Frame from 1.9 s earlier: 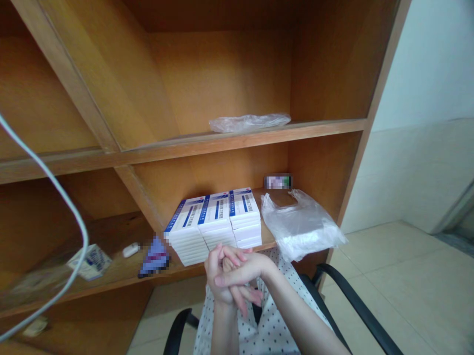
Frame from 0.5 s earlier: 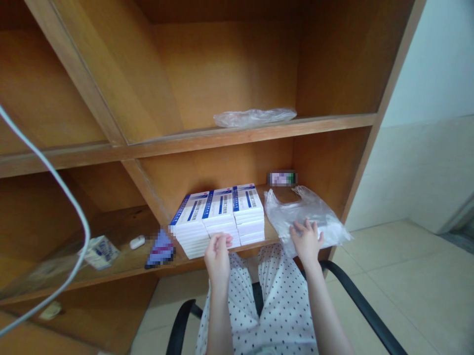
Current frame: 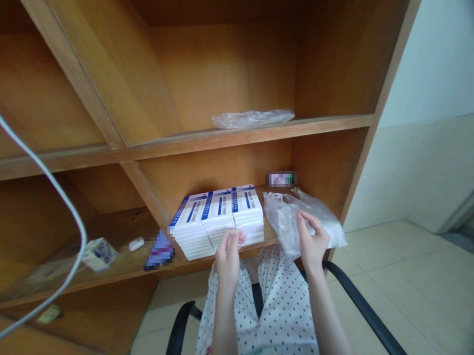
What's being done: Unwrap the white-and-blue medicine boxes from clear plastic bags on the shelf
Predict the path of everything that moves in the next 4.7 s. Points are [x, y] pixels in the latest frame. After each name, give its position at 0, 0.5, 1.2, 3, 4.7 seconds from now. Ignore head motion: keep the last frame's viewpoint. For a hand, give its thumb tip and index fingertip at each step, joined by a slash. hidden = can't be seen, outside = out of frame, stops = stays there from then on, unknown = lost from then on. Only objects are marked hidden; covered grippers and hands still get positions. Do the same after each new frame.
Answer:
clear plastic bag: [290, 221] [255, 224] [250, 235] [340, 315] [294, 212]
left hand: [237, 233]/[244, 234] [241, 233]/[242, 225] [227, 241]/[213, 219] [269, 299]/[281, 267] [295, 219]/[298, 208]
right hand: [301, 218]/[298, 214] [284, 223]/[281, 213] [282, 224]/[283, 212] unknown

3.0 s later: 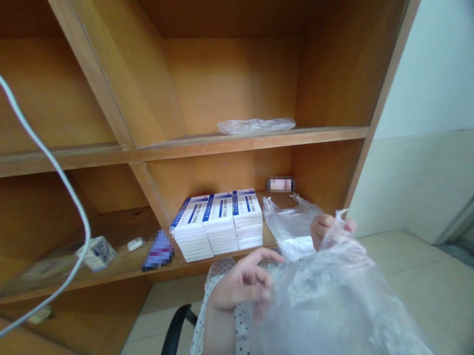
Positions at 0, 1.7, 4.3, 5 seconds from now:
clear plastic bag: [333, 301] [292, 216] [297, 225] [298, 227]
left hand: [268, 299]/[280, 269] [294, 224]/[297, 213] [286, 229]/[290, 224] [284, 237]/[293, 228]

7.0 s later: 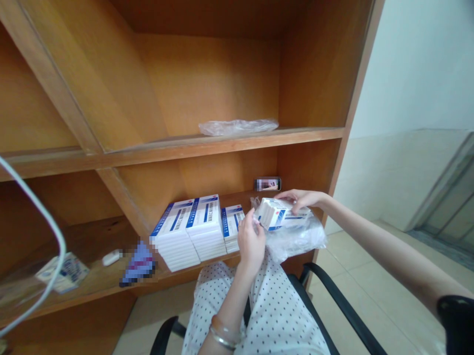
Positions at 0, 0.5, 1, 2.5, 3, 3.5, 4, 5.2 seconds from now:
clear plastic bag: [283, 231] [282, 221] [285, 214] [283, 218] [281, 220] [278, 221] [280, 218] [275, 218]
left hand: [257, 225]/[255, 210] [259, 218]/[255, 206] [261, 198]/[258, 191] [280, 203]/[278, 189] [268, 204]/[267, 197] [271, 205]/[272, 202] [261, 201]/[262, 203] [253, 208]/[254, 209]

